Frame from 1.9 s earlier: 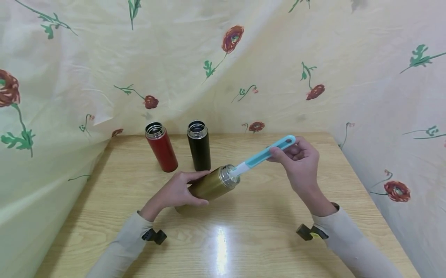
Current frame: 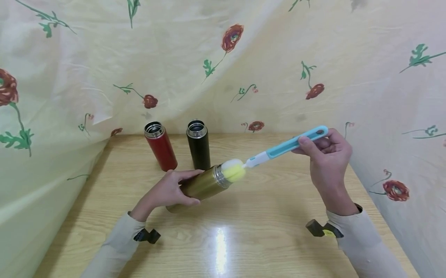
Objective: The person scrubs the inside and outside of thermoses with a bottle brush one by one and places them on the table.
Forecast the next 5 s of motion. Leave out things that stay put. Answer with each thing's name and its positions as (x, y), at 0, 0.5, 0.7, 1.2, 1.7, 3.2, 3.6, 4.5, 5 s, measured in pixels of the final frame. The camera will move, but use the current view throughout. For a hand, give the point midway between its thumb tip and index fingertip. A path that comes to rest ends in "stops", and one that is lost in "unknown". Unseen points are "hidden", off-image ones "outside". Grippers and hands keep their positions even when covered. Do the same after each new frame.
gold thermos: (200, 187) (200, 187) (199, 187) (198, 187) (196, 188) (216, 181) (220, 179) (224, 178) (224, 177)
sponge bottle brush with blue handle: (262, 158) (264, 157) (265, 157) (271, 155) (284, 148) (305, 132) (305, 130) (284, 135) (280, 151)
left hand: (210, 186) (209, 186) (209, 187) (208, 187) (206, 188) (221, 171) (226, 169) (229, 165) (228, 163)
right hand: (311, 137) (316, 136) (317, 136) (324, 133) (349, 125) (366, 121) (364, 118) (330, 130) (324, 144)

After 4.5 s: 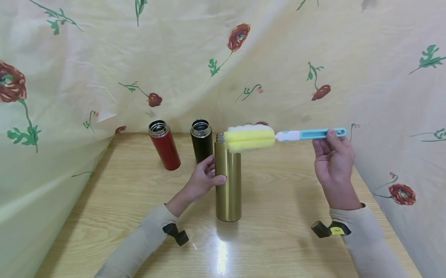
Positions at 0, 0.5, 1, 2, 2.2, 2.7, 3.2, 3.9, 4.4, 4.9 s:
sponge bottle brush with blue handle: (289, 136) (285, 152) (280, 182) (280, 187) (282, 180) (284, 153) (281, 138) (281, 166) (279, 182) (278, 184)
left hand: (234, 165) (233, 163) (230, 161) (230, 165) (231, 165) (231, 171) (232, 170) (228, 164) (224, 161) (223, 165)
right hand: (337, 131) (331, 146) (322, 166) (320, 168) (324, 163) (329, 144) (327, 133) (323, 156) (324, 169) (326, 169)

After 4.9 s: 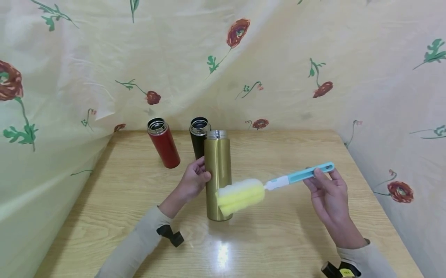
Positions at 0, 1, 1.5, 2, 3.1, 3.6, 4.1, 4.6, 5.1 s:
gold thermos: (218, 176) (224, 182) (226, 181) (226, 184) (222, 185) (223, 186) (224, 186) (221, 183) (219, 178)
sponge bottle brush with blue handle: (277, 183) (278, 183) (279, 182) (279, 182) (281, 177) (279, 150) (276, 137) (271, 156) (270, 186)
left hand: (221, 164) (231, 173) (233, 172) (232, 177) (228, 178) (229, 176) (228, 176) (222, 174) (219, 171)
right hand: (326, 169) (324, 169) (324, 169) (323, 169) (325, 164) (327, 141) (325, 130) (317, 146) (311, 170)

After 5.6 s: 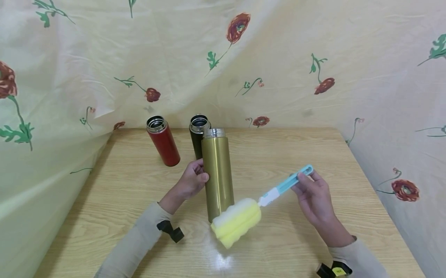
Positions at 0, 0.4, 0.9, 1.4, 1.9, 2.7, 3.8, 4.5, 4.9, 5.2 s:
gold thermos: (218, 177) (218, 180) (221, 186) (220, 185) (219, 179) (224, 181) (230, 181) stops
sponge bottle brush with blue handle: (268, 197) (269, 176) (270, 144) (269, 155) (269, 184) (273, 195) (278, 189) (277, 186) (280, 185) (283, 177)
left hand: (219, 170) (218, 173) (221, 177) (220, 176) (219, 171) (230, 169) (233, 167) (233, 171) stops
right hand: (308, 173) (309, 159) (315, 134) (310, 143) (307, 168) (313, 173) (318, 170) (318, 169) (320, 169) (325, 166)

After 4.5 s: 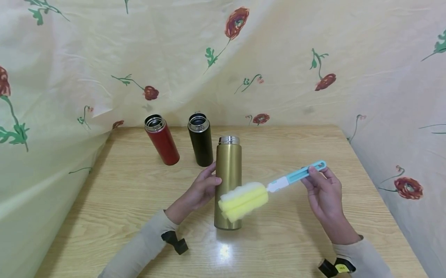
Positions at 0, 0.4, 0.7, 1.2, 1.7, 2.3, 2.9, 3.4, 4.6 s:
gold thermos: (229, 182) (229, 182) (229, 184) (228, 186) (227, 183) (220, 173) (218, 169) (223, 178) (220, 174)
sponge bottle brush with blue handle: (277, 185) (280, 184) (284, 176) (283, 155) (277, 143) (275, 170) (276, 191) (277, 163) (274, 167)
left hand: (232, 170) (231, 171) (231, 173) (232, 174) (230, 171) (223, 161) (220, 157) (225, 165) (222, 161)
right hand: (319, 167) (321, 167) (327, 164) (329, 148) (324, 138) (320, 159) (325, 170) (327, 149) (319, 155)

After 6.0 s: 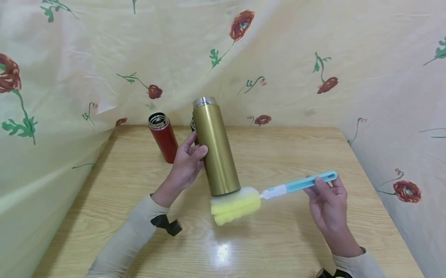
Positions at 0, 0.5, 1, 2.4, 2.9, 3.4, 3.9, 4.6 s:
gold thermos: (216, 148) (216, 147) (211, 147) (212, 150) (198, 148) (168, 145) (131, 138) (125, 136)
sponge bottle brush with blue handle: (275, 192) (274, 191) (278, 191) (267, 192) (276, 188) (289, 179) (300, 167) (303, 171)
left hand: (215, 136) (213, 136) (209, 137) (209, 139) (197, 139) (167, 139) (134, 137) (129, 135)
right hand: (327, 178) (328, 178) (329, 178) (318, 177) (328, 173) (343, 162) (353, 154) (357, 159)

